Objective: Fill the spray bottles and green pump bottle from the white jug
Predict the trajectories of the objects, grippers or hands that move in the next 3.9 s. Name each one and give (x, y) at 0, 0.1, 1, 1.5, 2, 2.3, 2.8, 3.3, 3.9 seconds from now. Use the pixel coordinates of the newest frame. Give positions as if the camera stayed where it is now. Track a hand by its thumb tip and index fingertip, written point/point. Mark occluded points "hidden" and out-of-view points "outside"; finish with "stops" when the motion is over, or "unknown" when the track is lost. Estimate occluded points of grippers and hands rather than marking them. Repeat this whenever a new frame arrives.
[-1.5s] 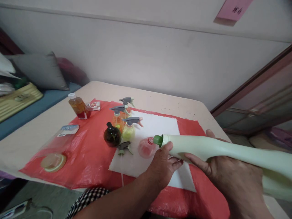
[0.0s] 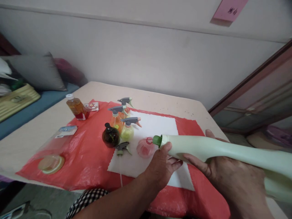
white jug with green spout: (233, 157) (233, 157) (238, 158) stops
right hand: (186, 154)/(213, 128) (187, 154)/(213, 128) (188, 156)/(219, 130) stops

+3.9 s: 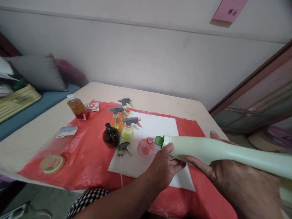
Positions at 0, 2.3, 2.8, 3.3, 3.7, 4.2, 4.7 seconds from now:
white jug with green spout: (237, 159) (196, 129) (186, 124) (177, 121) stops
pink translucent bottle: (146, 148) (146, 148) (146, 148) (146, 148) (146, 148) (149, 147) (152, 145)
gray and green spray head: (123, 147) (123, 147) (123, 147) (123, 147) (121, 148) (256, 132) (198, 130)
left hand: (171, 143)/(179, 143) (198, 179)/(195, 169) unknown
right hand: (188, 158)/(221, 130) (227, 130)/(206, 123) unknown

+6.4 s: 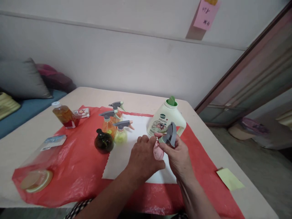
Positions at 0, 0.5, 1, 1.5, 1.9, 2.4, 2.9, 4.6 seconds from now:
pink translucent bottle: (158, 152) (157, 150) (154, 147) (161, 171) (165, 178) (161, 169) (164, 171) hidden
gray and green spray head: (171, 134) (168, 133) (162, 128) (172, 133) (181, 144) (177, 140) (178, 138) (186, 114)
left hand: (158, 161)/(158, 141) (160, 154)/(156, 140) (160, 152)/(155, 138) (169, 180)/(173, 148) (176, 188)/(179, 155) (170, 175)/(172, 150) (176, 175)/(173, 147) (170, 171)/(175, 167)
right hand: (160, 143)/(161, 134) (161, 139)/(160, 132) (158, 141)/(153, 129) (179, 145)/(174, 137) (180, 154)/(167, 132) (173, 146)/(162, 138) (174, 147)/(164, 138) (122, 140)/(123, 126)

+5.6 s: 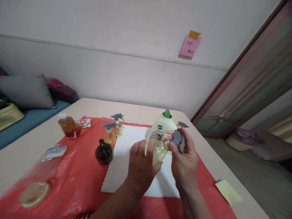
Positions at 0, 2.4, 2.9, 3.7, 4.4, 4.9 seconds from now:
white jug with green spout: (163, 129) (163, 129) (165, 134) (191, 142) (194, 155) (197, 158)
yellow translucent bottle: (157, 152) (161, 169) (140, 155) (138, 156) stops
gray and orange spray head: (178, 140) (128, 140) stops
left hand: (158, 157)/(153, 141) (160, 186)/(158, 157) (141, 164)/(139, 144) (141, 154)/(138, 143) (167, 150)/(161, 144) (159, 150)/(160, 149)
right hand: (171, 141)/(182, 129) (164, 145)/(164, 143) (172, 135)/(170, 130) (185, 144)/(194, 131) (182, 163)/(185, 153) (181, 166)/(184, 150)

